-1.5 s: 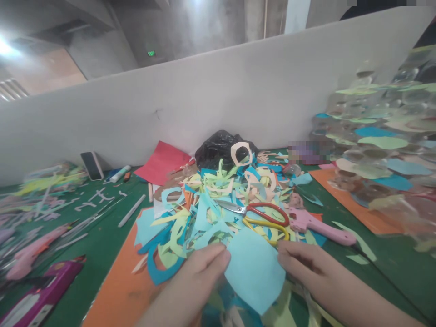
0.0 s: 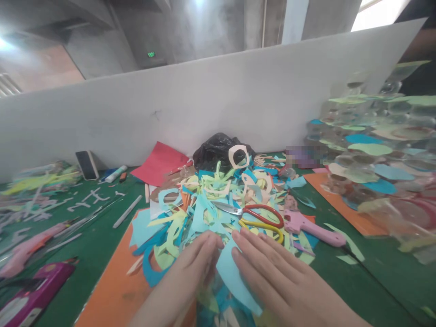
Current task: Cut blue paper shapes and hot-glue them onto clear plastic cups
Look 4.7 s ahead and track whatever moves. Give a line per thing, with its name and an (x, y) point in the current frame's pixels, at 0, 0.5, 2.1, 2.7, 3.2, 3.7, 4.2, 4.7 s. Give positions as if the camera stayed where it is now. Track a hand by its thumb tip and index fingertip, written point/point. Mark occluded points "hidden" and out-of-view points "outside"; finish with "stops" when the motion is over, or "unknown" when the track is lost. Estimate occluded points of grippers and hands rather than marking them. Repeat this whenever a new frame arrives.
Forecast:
light blue paper cutout on a clear plastic cup: (242, 271) (240, 273) (248, 270) (233, 250) (198, 200) (204, 204) (211, 207) (212, 212)
scissors with red and yellow handles: (250, 216) (250, 216) (250, 216) (246, 211) (257, 198) (268, 228) stops
left hand: (217, 234)/(222, 250) (216, 237)/(218, 244) (218, 234)/(223, 239) (233, 241)/(220, 223) (203, 200)/(196, 188) (208, 207)/(199, 196) (213, 209)/(199, 195) (218, 212)/(210, 201)
right hand: (253, 284)/(227, 256) (244, 299)/(226, 263) (273, 245)/(254, 223) (271, 227)/(261, 225) (264, 212)/(268, 205) (256, 240)/(271, 244) (250, 241)/(271, 246) (253, 242)/(272, 247)

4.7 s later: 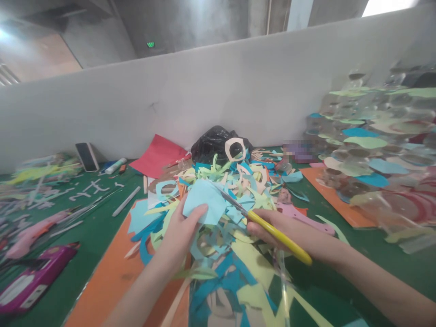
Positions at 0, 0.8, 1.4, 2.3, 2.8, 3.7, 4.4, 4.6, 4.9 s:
scissors with red and yellow handles: (255, 218) (256, 221) (255, 218) (258, 220) (261, 221) (262, 218) (262, 220) (261, 219) (265, 223)
left hand: (210, 202)/(203, 192) (205, 202)/(205, 209) (204, 200)/(205, 202) (209, 206)/(208, 200) (208, 207)/(207, 198) (211, 205)/(211, 199) (210, 212)/(211, 210) (208, 210)/(210, 212) (211, 214)/(209, 218)
right hand: (242, 230)/(260, 235) (243, 231)/(264, 239) (240, 229)/(266, 238) (246, 229)/(273, 240) (254, 232)/(267, 238) (253, 229)/(276, 237) (249, 225)/(280, 242) (251, 229)/(277, 239) (254, 235)/(275, 242)

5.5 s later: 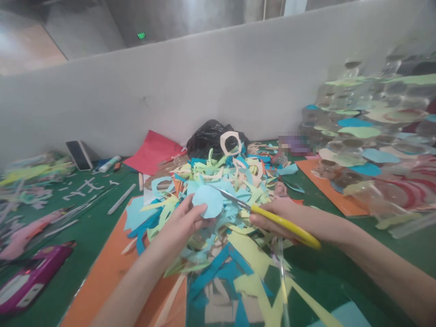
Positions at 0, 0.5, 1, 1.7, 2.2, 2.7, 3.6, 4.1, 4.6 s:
left hand: (209, 202)/(209, 194) (202, 202)/(194, 194) (206, 201)/(203, 192) (209, 203)/(208, 195) unknown
right hand: (247, 225)/(275, 231) (250, 229)/(270, 233) (249, 226)/(277, 233) (250, 225)/(280, 232) (253, 229)/(283, 239) (248, 215)/(284, 237) (251, 223)/(276, 236) (252, 223)/(279, 236) (246, 221)/(277, 234)

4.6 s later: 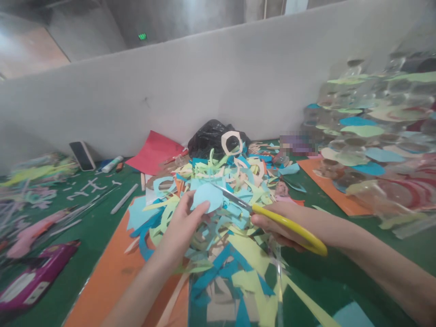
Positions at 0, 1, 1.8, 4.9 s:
light blue paper cutout on a clear plastic cup: (208, 197) hidden (202, 193) (401, 119)
scissors with red and yellow handles: (261, 211) (263, 215) (249, 205) (246, 210)
right hand: (248, 220)/(278, 234) (252, 225)/(273, 234) (253, 209)/(259, 208) (390, 128)/(411, 116)

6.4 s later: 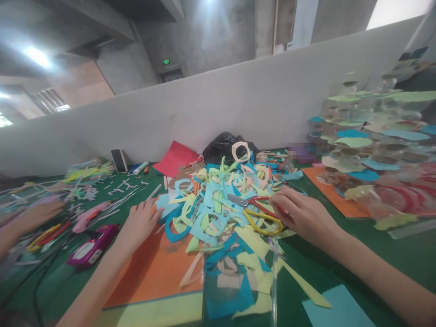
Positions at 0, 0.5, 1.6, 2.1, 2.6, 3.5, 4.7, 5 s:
light blue paper square: (164, 203) (168, 200) (162, 200) (155, 203) (160, 179) (249, 207) (251, 205) (255, 207)
left hand: (161, 212)/(163, 208) (163, 202)/(158, 193) (154, 201)/(155, 199) (146, 198)/(144, 194) (152, 174)/(109, 158) (240, 194)/(235, 185) (245, 206)/(246, 208) (247, 212)/(247, 212)
right hand: (277, 204)/(273, 207) (277, 203)/(272, 201) (277, 203)/(269, 201) (278, 201)/(270, 198) (278, 197)/(265, 189) (270, 206)/(255, 202) (263, 202)/(259, 194) (263, 200)/(263, 204)

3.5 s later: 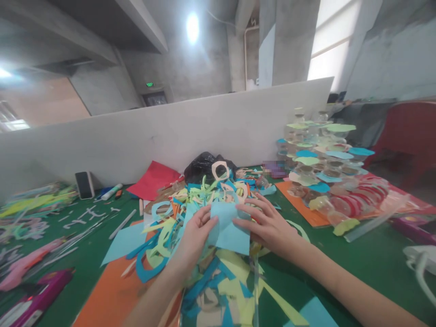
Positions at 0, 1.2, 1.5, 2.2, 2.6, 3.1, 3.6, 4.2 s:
light blue paper square: (229, 228) (231, 226) (236, 227) (247, 219) (240, 214) (238, 213) (235, 215) (233, 219)
left hand: (220, 215)/(216, 206) (226, 228)/(227, 229) (228, 233)/(228, 234) (236, 234)/(238, 234) (231, 228)/(229, 228) (238, 232)/(236, 229) (235, 228)/(232, 221) (236, 229)/(234, 224)
right hand: (249, 225)/(235, 223) (242, 221)/(239, 214) (243, 219)/(243, 224) (232, 235)/(231, 234) (255, 199)/(258, 213) (247, 206)/(251, 222) (245, 211)/(249, 225) (242, 218)/(247, 233)

